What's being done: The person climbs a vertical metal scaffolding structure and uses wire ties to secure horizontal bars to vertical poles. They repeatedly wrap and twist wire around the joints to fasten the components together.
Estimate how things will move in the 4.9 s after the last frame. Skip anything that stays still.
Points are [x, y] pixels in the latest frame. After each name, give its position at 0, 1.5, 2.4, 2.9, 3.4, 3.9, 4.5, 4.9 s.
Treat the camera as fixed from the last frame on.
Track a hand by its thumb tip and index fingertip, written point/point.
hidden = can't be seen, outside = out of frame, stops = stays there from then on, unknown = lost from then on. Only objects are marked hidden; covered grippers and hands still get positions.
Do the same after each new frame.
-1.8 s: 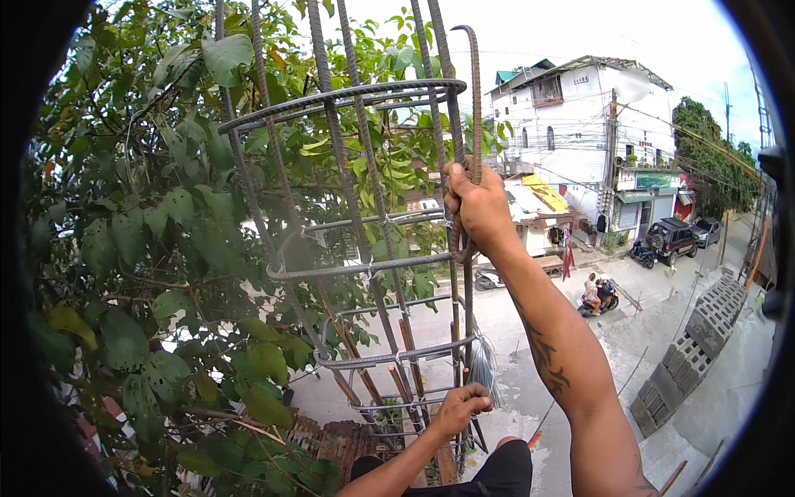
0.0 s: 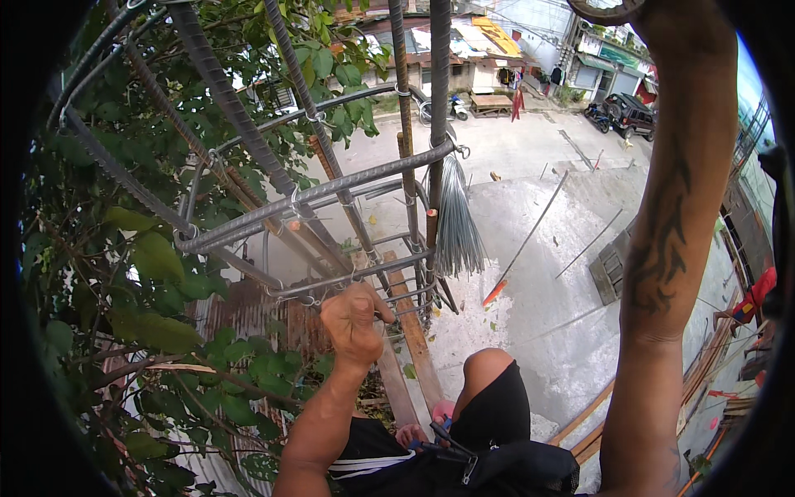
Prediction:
hooked rebar tying tool: [609, 12] [369, 354] [390, 301] [519, 297] outside outside outside outside
silver tie wire: hidden hidden hidden [297, 339] [48, 132] [47, 144] stops
left hand: [359, 293]/[387, 310] [388, 376]/[388, 367] [405, 334]/[414, 332] [280, 334]/[302, 333] unknown

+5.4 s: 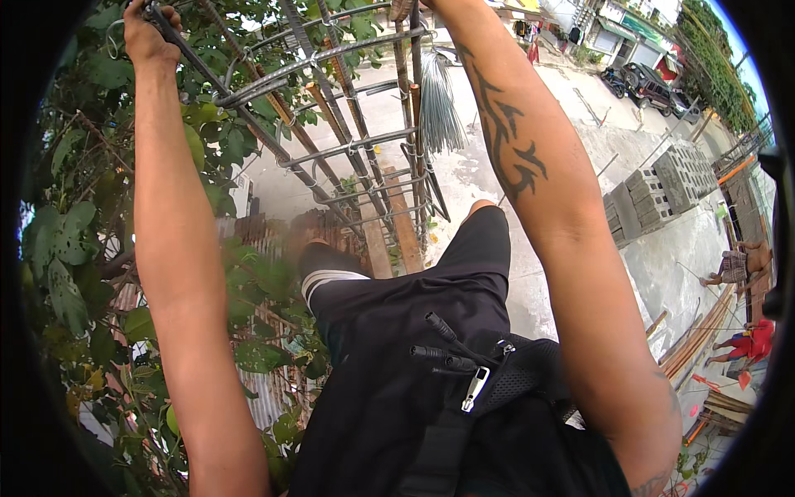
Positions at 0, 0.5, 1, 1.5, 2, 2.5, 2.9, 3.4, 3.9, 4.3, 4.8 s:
hooked rebar tying tool: [400, 10] outside outside outside outside outside outside outside outside outside outside

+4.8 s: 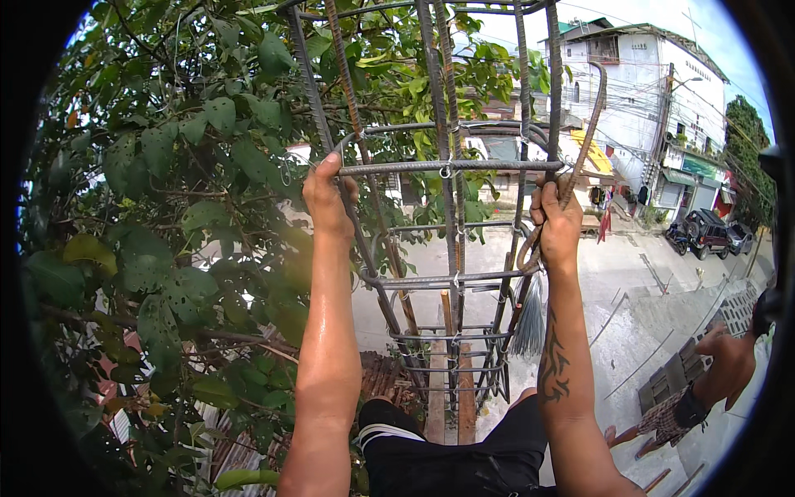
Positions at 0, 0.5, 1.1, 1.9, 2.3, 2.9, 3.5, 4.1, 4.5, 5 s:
hooked rebar tying tool: [579, 164] [555, 181] [527, 239] [574, 171] [618, 220] [529, 356] [535, 348] [535, 359] [521, 377] [483, 404]
silver tie wire: [296, 171] [281, 156] [326, 321] [432, 301] [436, 308] [438, 307] [437, 327] [457, 312] [459, 312] [456, 320]
left hand: [325, 152]/[339, 158] [292, 155]/[310, 157] [330, 339]/[345, 330] [428, 313]/[426, 301] [432, 318]/[434, 313] [436, 322]/[443, 316] [435, 318]/[445, 323] [472, 319]/[484, 322] [479, 323]/[487, 316] [464, 348]/[473, 325]
right hand: [548, 179]/[538, 182] [535, 182]/[530, 181] [537, 180]/[540, 176] [542, 186]/[536, 178] [584, 258]/[573, 246] [552, 399]/[548, 390] [556, 387]/[565, 390] [549, 410]/[559, 402] [544, 420]/[552, 401] [506, 444]/[505, 438]

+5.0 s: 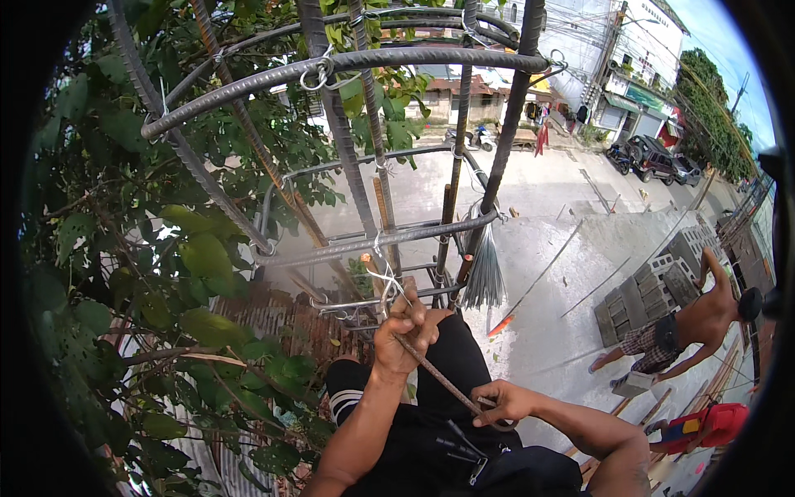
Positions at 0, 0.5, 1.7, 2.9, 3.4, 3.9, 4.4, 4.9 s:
hooked rebar tying tool: [441, 376] [449, 357] [528, 276] [489, 335] [474, 370] [447, 356] [480, 311] [506, 320]
silver tie wire: [390, 283] [388, 276] [365, 279] [383, 264] [383, 264] [362, 260] [359, 257] [387, 273]
left hand: [406, 325]/[413, 294] [385, 293]/[361, 278] [424, 275]/[395, 260] [384, 279]/[367, 245] [382, 283]/[372, 250] [383, 275]/[371, 250] [379, 269]/[384, 263] [405, 288]/[400, 275]
right hand: [475, 423]/[473, 413] [479, 410]/[488, 408] [589, 339]/[564, 303] [527, 371]/[532, 348] [509, 381]/[488, 402] [467, 407]/[466, 398] [513, 356]/[519, 338] [543, 382]/[542, 354]

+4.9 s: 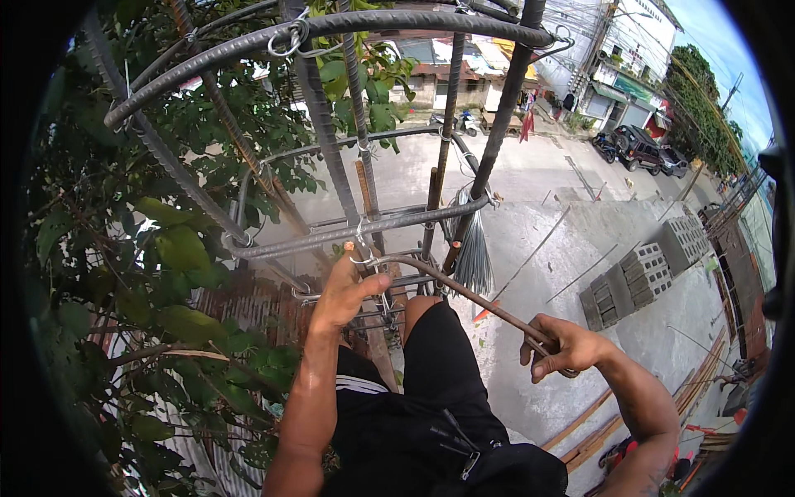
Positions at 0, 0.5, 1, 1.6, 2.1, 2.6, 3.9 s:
hooked rebar tying tool: [494, 309] [480, 316] [472, 323] [482, 304] [490, 304] [562, 321] [494, 185]
silver tie wire: [369, 262] [346, 266] [338, 266] [352, 259] [363, 260] stops
left hand: [388, 278]/[383, 263] [393, 277]/[386, 252] [392, 277]/[385, 252] [396, 278]/[383, 241] [389, 274]/[377, 256] [385, 244]/[360, 243] [389, 255]/[370, 245]
right hand: [534, 374]/[532, 344] [549, 382]/[503, 369] [507, 417]/[511, 405] [522, 380]/[535, 368] [520, 355]/[537, 344] [494, 366]/[508, 368] [471, 208]/[477, 221]

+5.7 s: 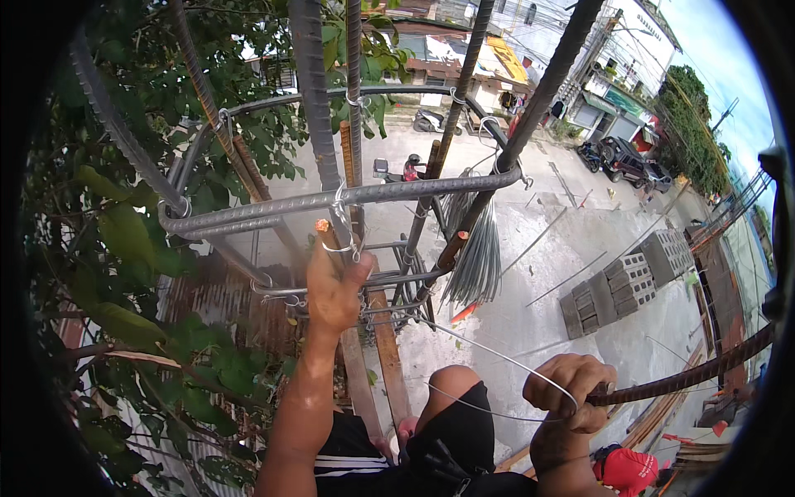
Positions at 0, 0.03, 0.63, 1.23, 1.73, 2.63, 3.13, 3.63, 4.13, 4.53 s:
hooked rebar tying tool: [671, 383] [665, 381] [620, 343] [612, 310] [578, 287] [529, 303] [442, 328] [370, 329] [445, 276] [453, 281]
silver tie wire: [553, 388] [544, 389] [511, 366] [496, 370] [480, 350] [475, 357] [440, 377] [403, 395] [388, 379] [406, 375]
left hand: [365, 253]/[355, 237] [361, 255]/[357, 239] [327, 268]/[354, 234] [466, 414]/[470, 323] [452, 383]/[436, 321] [459, 381]/[448, 336] [447, 378]/[440, 351] [389, 398]/[385, 383] [371, 370]/[373, 359] [394, 357]/[388, 343]
right hand: [585, 431]/[581, 411] [562, 429]/[559, 411] [522, 405]/[513, 392] [505, 394]/[497, 387] [485, 367]/[482, 363] [479, 379]/[489, 344] [472, 382]/[469, 352] [412, 409]/[404, 397] [411, 407]/[389, 401] [417, 414]/[394, 401]

